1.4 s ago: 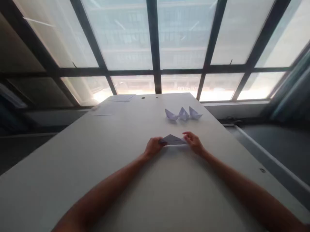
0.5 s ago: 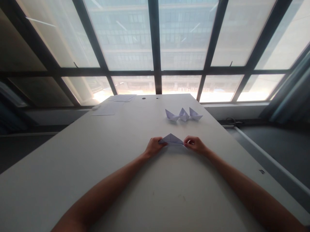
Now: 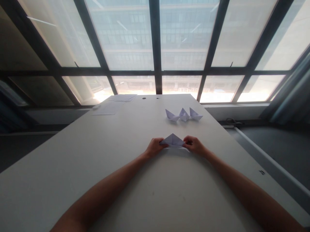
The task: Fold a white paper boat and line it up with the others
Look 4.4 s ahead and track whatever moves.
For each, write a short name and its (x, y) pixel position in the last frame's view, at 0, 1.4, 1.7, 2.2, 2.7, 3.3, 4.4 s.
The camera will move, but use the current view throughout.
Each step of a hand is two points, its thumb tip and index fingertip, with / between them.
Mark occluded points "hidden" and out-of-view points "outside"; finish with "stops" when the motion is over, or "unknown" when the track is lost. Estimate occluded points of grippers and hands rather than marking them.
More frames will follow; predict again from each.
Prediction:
white folded paper boat: (173, 140) (172, 138) (172, 138) (176, 133) (176, 134) (175, 135) (175, 141)
left hand: (168, 145)/(166, 147) (167, 143)/(165, 144) (168, 142)/(165, 144) (164, 136)/(161, 134) (166, 138)/(165, 140) (163, 135)/(161, 133) (163, 143)/(166, 143)
right hand: (183, 146)/(184, 144) (185, 138)/(185, 136) (183, 140)/(183, 142) (188, 138)/(187, 139) (188, 138)/(187, 141) stops

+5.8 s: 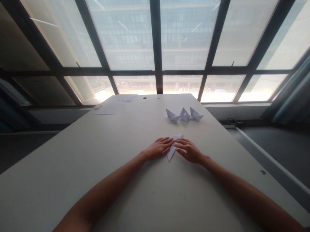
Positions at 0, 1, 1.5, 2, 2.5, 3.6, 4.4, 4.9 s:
white folded paper boat: (173, 148) (174, 142) (173, 144) (173, 148) (174, 148) (174, 146) (173, 146) (177, 141)
left hand: (170, 149)/(176, 143) (167, 144)/(171, 137) (167, 139)/(171, 134) (167, 145)/(172, 140) (170, 146)/(175, 143) (172, 154)/(173, 138) (173, 153)/(175, 142) (171, 145)/(173, 143)
right hand: (177, 150)/(171, 146) (180, 144)/(180, 137) (181, 142)/(176, 139) (181, 149)/(173, 144) (181, 146)/(175, 144) (176, 150)/(175, 142) (177, 153)/(172, 141) (177, 145)/(176, 134)

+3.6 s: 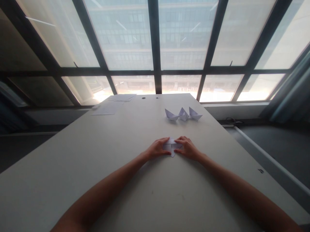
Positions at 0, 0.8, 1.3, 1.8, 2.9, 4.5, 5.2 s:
left hand: (171, 155)/(172, 138) (171, 153)/(174, 142) (170, 145)/(172, 143) (166, 139)/(170, 139) (165, 135)/(167, 139) (161, 131)/(162, 132) unknown
right hand: (175, 150)/(173, 142) (176, 153)/(171, 141) (175, 145)/(175, 134) (175, 147)/(170, 141) (180, 139)/(181, 142) (174, 151)/(182, 154) (176, 146)/(179, 152)

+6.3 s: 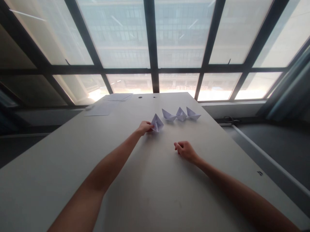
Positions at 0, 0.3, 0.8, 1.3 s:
white folded paper boat: (156, 124) (158, 118) stops
left hand: (156, 127)/(154, 126) (156, 120)/(153, 119) (149, 114)/(146, 112) (165, 154)/(162, 143)
right hand: (175, 143)/(177, 152) (175, 144)/(177, 152) (177, 142)/(176, 148) (172, 151)/(171, 141)

